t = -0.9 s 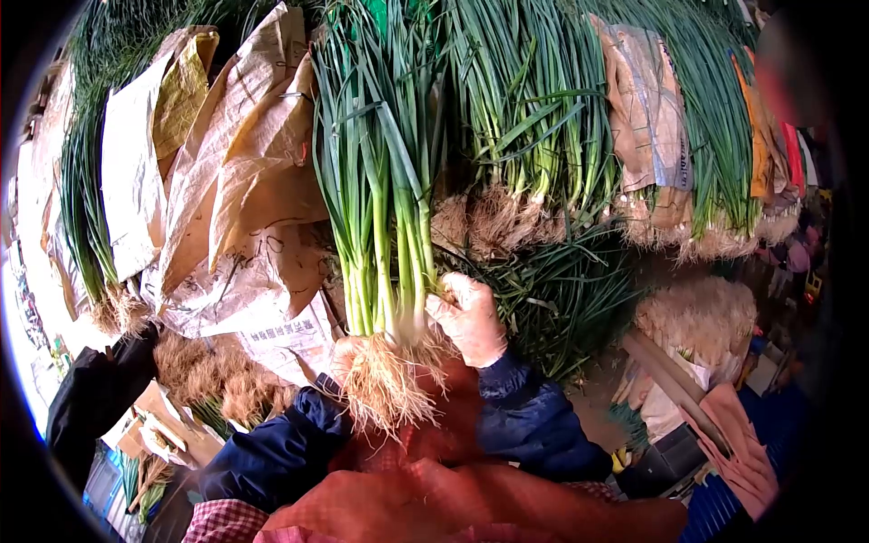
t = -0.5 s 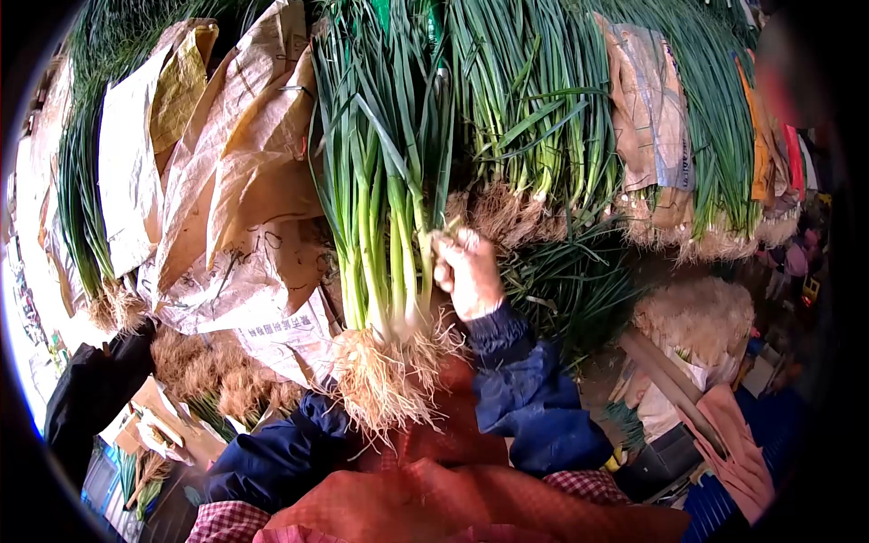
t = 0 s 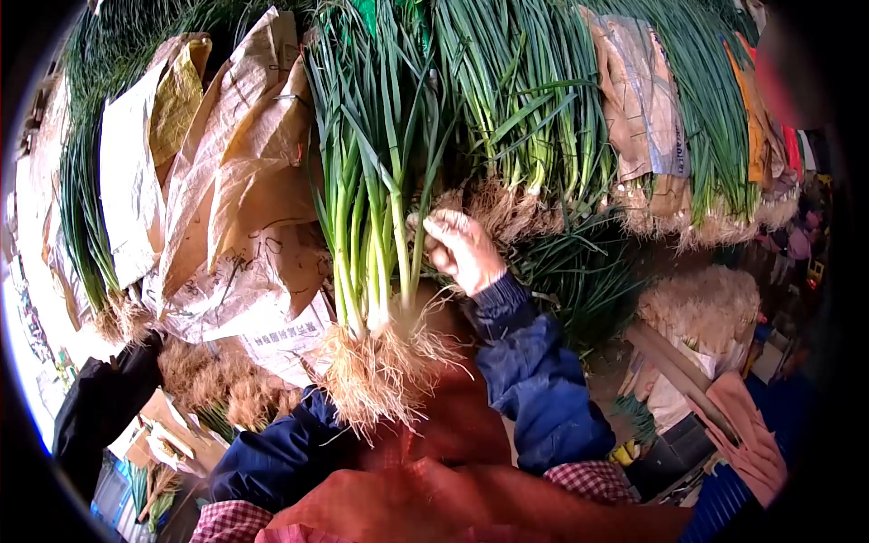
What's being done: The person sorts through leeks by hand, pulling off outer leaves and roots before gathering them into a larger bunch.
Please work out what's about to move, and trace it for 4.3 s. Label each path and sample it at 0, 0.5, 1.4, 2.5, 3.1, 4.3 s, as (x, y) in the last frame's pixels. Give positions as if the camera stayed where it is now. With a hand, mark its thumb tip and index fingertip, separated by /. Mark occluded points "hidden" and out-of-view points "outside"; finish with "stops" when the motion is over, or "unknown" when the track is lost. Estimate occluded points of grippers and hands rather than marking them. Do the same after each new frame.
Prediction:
bunch of leeks with roots: (376, 231) (369, 226) (360, 233) (363, 246) (358, 237) (300, 226)
long green outer leek leaf: (425, 201) (445, 221) (437, 218) (455, 256) (453, 252) hidden
left hand: (361, 344)/(375, 348) (351, 350)/(366, 352) (349, 347)/(366, 347) (342, 358)/(360, 356) (339, 354)/(357, 351) (333, 332)/(364, 317)
right hand: (434, 220)/(419, 223) (442, 320)/(442, 323) (457, 282)/(453, 251) (445, 276)/(435, 235) (454, 331)/(448, 305) (558, 340)/(541, 320)

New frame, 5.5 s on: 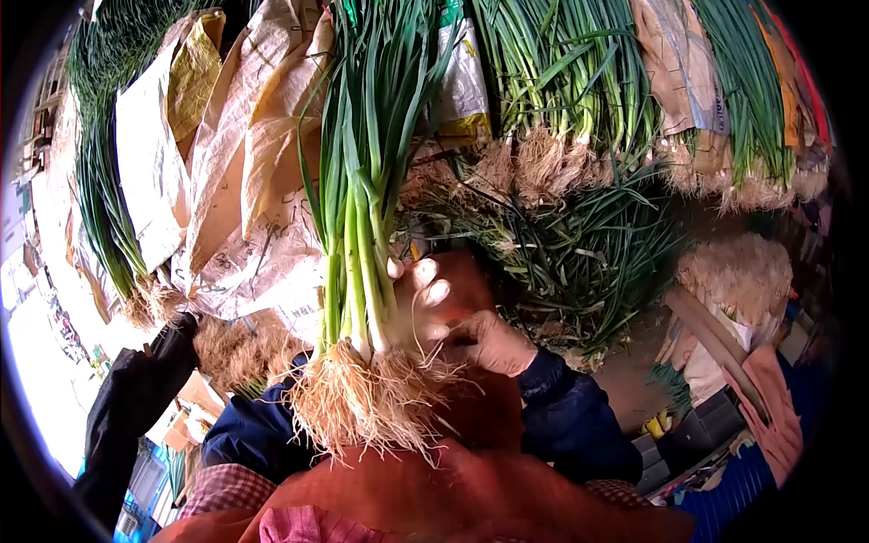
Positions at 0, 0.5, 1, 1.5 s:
bunch of leeks with roots: (358, 224) (390, 221) (395, 225) (388, 214)
left hand: (370, 309)/(406, 292) (372, 303)/(409, 285) (369, 298)/(416, 277) (386, 297)/(435, 272)
right hand: (450, 352)/(440, 314) (425, 262)/(446, 246) (464, 310)/(459, 304) (530, 310)/(564, 274)

